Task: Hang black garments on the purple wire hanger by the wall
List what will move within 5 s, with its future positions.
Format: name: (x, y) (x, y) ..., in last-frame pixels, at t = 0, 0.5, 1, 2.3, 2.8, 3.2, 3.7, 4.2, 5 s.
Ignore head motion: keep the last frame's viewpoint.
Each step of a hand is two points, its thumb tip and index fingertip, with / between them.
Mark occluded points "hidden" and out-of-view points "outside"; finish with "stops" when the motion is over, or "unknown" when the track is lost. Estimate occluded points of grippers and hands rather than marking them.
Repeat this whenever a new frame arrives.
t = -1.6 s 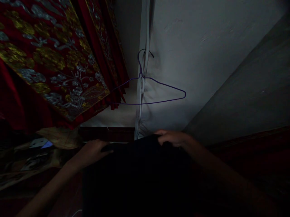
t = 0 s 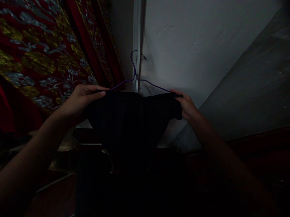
black short-sleeved shirt: (136, 127) (137, 127) (139, 126) (106, 155) (141, 131) (143, 126) (134, 133) (127, 128) (142, 126)
purple wire hanger: (137, 86) (137, 87) (137, 88) (99, 116) (148, 86) (147, 80) (141, 91) stops

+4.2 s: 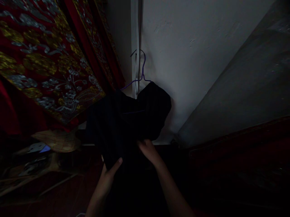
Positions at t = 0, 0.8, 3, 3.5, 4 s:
black short-sleeved shirt: (129, 127) (143, 123) (142, 154) (147, 175) (134, 144)
right hand: (137, 141)/(140, 149) (140, 148)/(139, 157) (137, 149)/(135, 140) (156, 162)/(153, 160) (148, 104)/(143, 97)

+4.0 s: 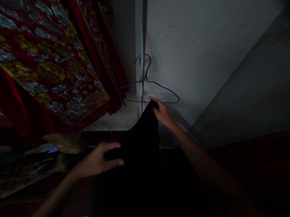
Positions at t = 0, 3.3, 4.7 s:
black short-sleeved shirt: (138, 148) (124, 157) (140, 128)
purple wire hanger: (145, 89) (109, 130) (141, 87)
left hand: (122, 159)/(124, 149) (114, 136)/(112, 141) (147, 150)/(152, 153)
right hand: (152, 107)/(147, 100) (156, 130)/(154, 115) (148, 159)/(147, 153)

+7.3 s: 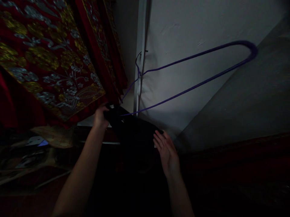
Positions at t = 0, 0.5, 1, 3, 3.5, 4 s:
black short-sleeved shirt: (136, 136) (135, 154) (139, 179) hidden (133, 125) (130, 142)
purple wire hanger: (147, 87) (147, 87) (147, 87) (147, 87) (147, 87) (99, 113)
left hand: (110, 109)/(108, 103) (146, 156)/(148, 147) (137, 165)/(132, 172) unknown
right hand: (166, 139)/(163, 133) (142, 122)/(135, 137) (156, 175)/(158, 179) unknown

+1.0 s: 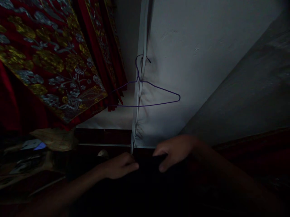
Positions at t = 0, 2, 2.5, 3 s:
black short-sleeved shirt: (143, 178) hidden (135, 126) (135, 142)
purple wire hanger: (140, 90) (140, 90) (140, 90) (105, 114)

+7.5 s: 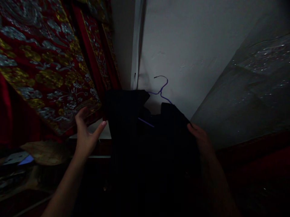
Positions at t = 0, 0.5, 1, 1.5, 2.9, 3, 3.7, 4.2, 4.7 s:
black short-sleeved shirt: (150, 142) (139, 140) (129, 136) (131, 137) (137, 137) (137, 137) (127, 129) (143, 150) (138, 166)
purple wire hanger: (156, 104) (138, 103) stops
left hand: (105, 121)/(87, 107) (113, 150)/(112, 149) (127, 171)/(127, 168) (121, 160)/(114, 155) (140, 117)/(141, 119) (137, 117)/(139, 118) (88, 107)/(91, 110) (121, 142)/(121, 147) (136, 148)/(140, 153)
right hand: (185, 123)/(182, 123) (175, 128)/(175, 125) (136, 158)/(135, 167) (135, 160)/(133, 168) (144, 117)/(144, 124) (140, 119)/(142, 127) (137, 148)/(139, 154) (141, 158)/(142, 166) (133, 171)/(132, 153)

